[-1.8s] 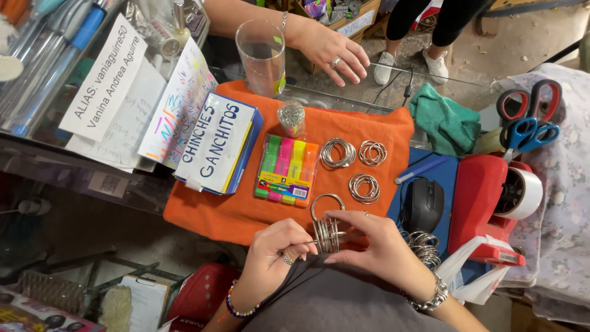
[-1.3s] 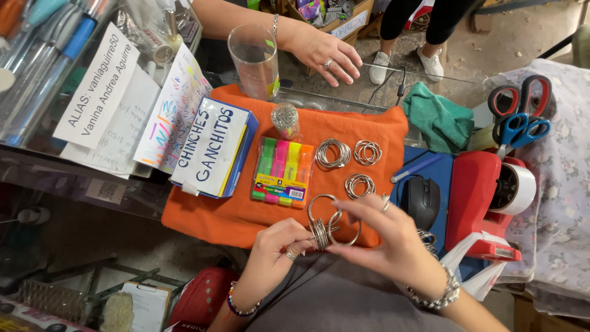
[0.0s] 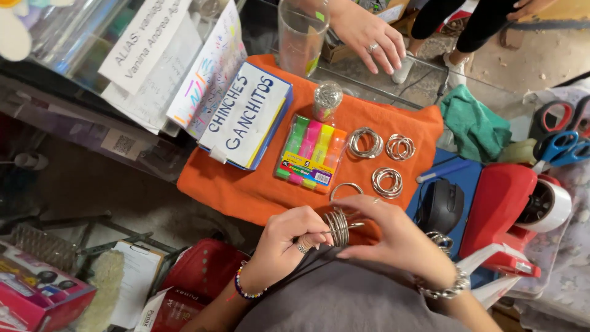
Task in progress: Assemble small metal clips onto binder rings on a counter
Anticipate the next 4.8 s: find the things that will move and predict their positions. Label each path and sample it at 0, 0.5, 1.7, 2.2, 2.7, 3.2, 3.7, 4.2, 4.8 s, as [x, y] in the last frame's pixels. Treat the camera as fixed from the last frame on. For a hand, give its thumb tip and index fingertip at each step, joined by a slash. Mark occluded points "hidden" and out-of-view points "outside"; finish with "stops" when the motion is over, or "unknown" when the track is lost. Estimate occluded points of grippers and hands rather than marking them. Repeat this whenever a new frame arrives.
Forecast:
bunch of metal binder rings: [337, 228] [344, 225] [335, 230] [297, 213] [314, 218] [324, 220] [313, 216] [310, 211] [306, 212]
hinged metal binder ring: [330, 231] [335, 228] [345, 232] [307, 212] [313, 221] [319, 224] [311, 219] [310, 216] [307, 217]
single metal binder ring: hidden [358, 223] [364, 144] [347, 201] [395, 186] [390, 194] [349, 200] stops
left hand: [325, 232]/[329, 239] [333, 229]/[335, 237] [335, 244]/[335, 247] [288, 223]/[292, 235] [299, 227]/[302, 237] [309, 226]/[312, 237] [299, 223]/[302, 234] [297, 220]/[301, 228] [294, 224]/[298, 233]
right hand: [338, 258]/[334, 205] [346, 248]/[353, 203] [355, 163]/[364, 131] [334, 219]/[351, 186] [377, 198]/[404, 165] [378, 208]/[394, 176] [339, 218]/[355, 189] [382, 203]/[365, 202] [373, 208]/[362, 209]

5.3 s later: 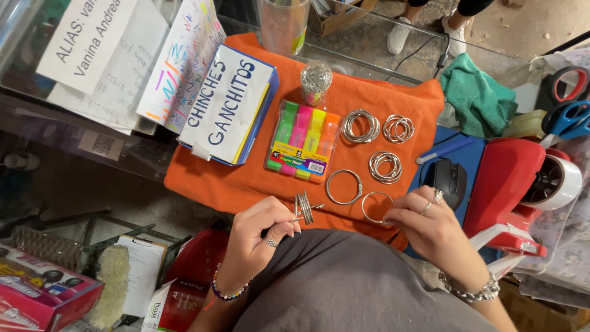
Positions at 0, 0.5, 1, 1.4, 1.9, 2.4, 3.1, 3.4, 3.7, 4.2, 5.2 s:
bunch of metal binder rings: [303, 208] [355, 234] [366, 222] [370, 224] [371, 236] [364, 228] [361, 230] [374, 242] [373, 237] [372, 230] [370, 226]
hinged metal binder ring: [304, 213] [355, 232] [359, 222] [364, 224] [365, 240] [357, 234] [365, 234] [377, 246] [376, 239] [379, 230] [373, 229]
single metal binder ring: hidden hidden hidden [382, 226] [426, 215] [391, 210] [387, 206] hidden hidden hidden hidden
left hand: [292, 220]/[296, 230] [339, 231]/[343, 237] [349, 222]/[353, 234] [351, 222]/[352, 234] [363, 237]/[361, 249] [341, 233]/[340, 247] [343, 234]/[346, 245] [363, 240]/[362, 251] [361, 237]/[362, 246] [362, 230]/[362, 241] [359, 229]/[359, 236]
right hand: [400, 212]/[387, 217] [378, 253]/[381, 203] [358, 255]/[365, 198] [370, 249]/[377, 203] [402, 227]/[430, 192] [361, 218]/[389, 189] [379, 220]/[401, 198] [362, 269]/[375, 216] [363, 258]/[375, 215] [367, 250]/[379, 219] [415, 212]/[435, 190]

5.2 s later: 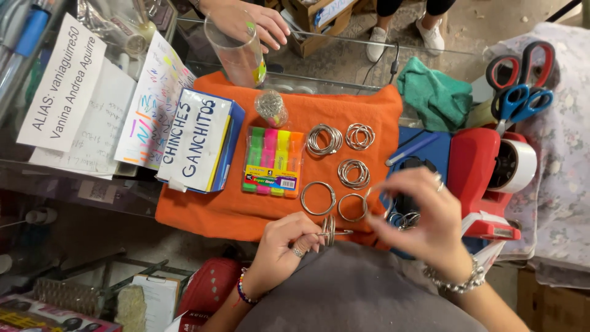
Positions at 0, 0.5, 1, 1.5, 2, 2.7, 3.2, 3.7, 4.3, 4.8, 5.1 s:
bunch of metal binder rings: [329, 231] [326, 241] [325, 246] [331, 234] [339, 229] [338, 239] [345, 236] [335, 237] [355, 238] [364, 227] [362, 230]
hinged metal binder ring: [332, 233] [330, 242] [329, 244] [327, 236] [326, 237] [328, 237] [331, 230] [323, 241] [321, 247] [326, 241] [329, 227]
single metal binder ring: [378, 203] [361, 137] hidden hidden hidden hidden hidden hidden hidden hidden hidden
left hand: [316, 235]/[323, 241] [315, 241]/[320, 248] [309, 241]/[317, 251] [311, 239]/[318, 247] [310, 234]/[317, 244] [312, 237]/[320, 247] [319, 229]/[332, 229] [321, 226]/[330, 228] [321, 232]/[324, 240] [315, 226]/[323, 225] [301, 216]/[312, 221]
right hand: [367, 212]/[381, 188] [358, 149]/[366, 125] [354, 238]/[352, 194] [327, 257]/[325, 209] [338, 249]/[338, 206] [324, 262]/[314, 219] [330, 251]/[326, 230] [333, 237]/[321, 239] [345, 246]/[349, 240] [349, 234]/[342, 227] [348, 228]/[335, 242]

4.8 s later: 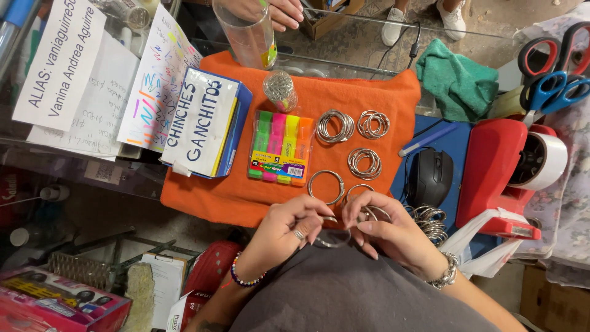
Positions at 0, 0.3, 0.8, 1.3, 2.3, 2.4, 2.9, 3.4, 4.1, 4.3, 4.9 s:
bunch of metal binder rings: [373, 219] [371, 223] [372, 240] [372, 251] [422, 239] [423, 242] [413, 238] [402, 220] [398, 214] stops
hinged metal binder ring: [333, 232] [336, 218] [344, 239] [343, 250] [360, 207] [362, 206] hidden hidden hidden hidden hidden
left hand: [322, 217]/[330, 216] [308, 205]/[319, 211] [328, 236]/[325, 259] [338, 257]/[330, 276] [359, 203]/[367, 205] [370, 200]/[373, 205] [372, 188]/[362, 187] [355, 192]/[367, 186] [372, 186]/[371, 189] [377, 198]/[374, 189] [359, 185]/[360, 188]
right hand: [358, 226]/[350, 218] [356, 219]/[342, 233] [364, 240]/[360, 259] [354, 256]/[356, 272] [414, 227]/[403, 230] [413, 231]/[404, 234] [400, 228]/[392, 234] [396, 215]/[392, 198] [398, 204]/[383, 192] [388, 205]/[373, 191] [393, 212]/[382, 198]

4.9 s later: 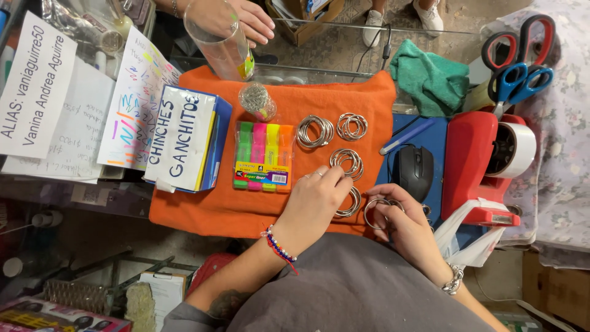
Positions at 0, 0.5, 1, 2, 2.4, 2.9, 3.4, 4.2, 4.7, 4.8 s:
single metal binder ring: hidden hidden [394, 210] [378, 211] [402, 204] [393, 195] [394, 195] [309, 134] hidden hidden
small stack of binder rings: [346, 202] [345, 202] [345, 202] [345, 205] [346, 204] [348, 205] [346, 212] [324, 241] [270, 245] [258, 243]
left hand: [342, 186]/[344, 189] [365, 209]/[364, 198] [332, 188]/[331, 196] [340, 192]/[345, 190] [337, 190]/[343, 196] [339, 195]/[345, 199] [343, 195]/[348, 196] [332, 223]/[332, 227] [288, 221]/[271, 230] [278, 221]/[257, 229]
right hand: [379, 210]/[367, 196] [393, 209]/[364, 192] [391, 197]/[374, 193] [361, 214]/[360, 196] [403, 186]/[385, 184] [408, 186]/[383, 187] [400, 188]/[382, 191] [307, 133]/[302, 128] [323, 124]/[319, 118] [325, 122]/[319, 118]

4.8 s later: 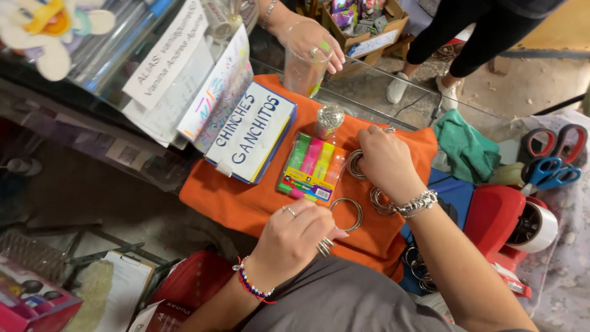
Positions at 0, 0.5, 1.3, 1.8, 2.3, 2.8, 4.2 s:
small stack of binder rings: [324, 245] [326, 232] [362, 235] [362, 237] [377, 251] [382, 271] [383, 261]
stack of large binder rings: [360, 164] [369, 165] [374, 218] [375, 227] [389, 243] [388, 259] [390, 265]
left hand: [348, 229]/[324, 232] [348, 210]/[336, 204] [358, 208]/[377, 189] [357, 211]/[381, 197] [395, 234]/[398, 213] [405, 261]/[404, 230] [388, 225]/[393, 236]
right hand: [374, 156]/[371, 151] [374, 170]/[374, 159] [375, 235]/[370, 202] [376, 238]/[374, 210] [396, 245]/[401, 219] [393, 298]/[373, 236] [372, 290]/[369, 272]

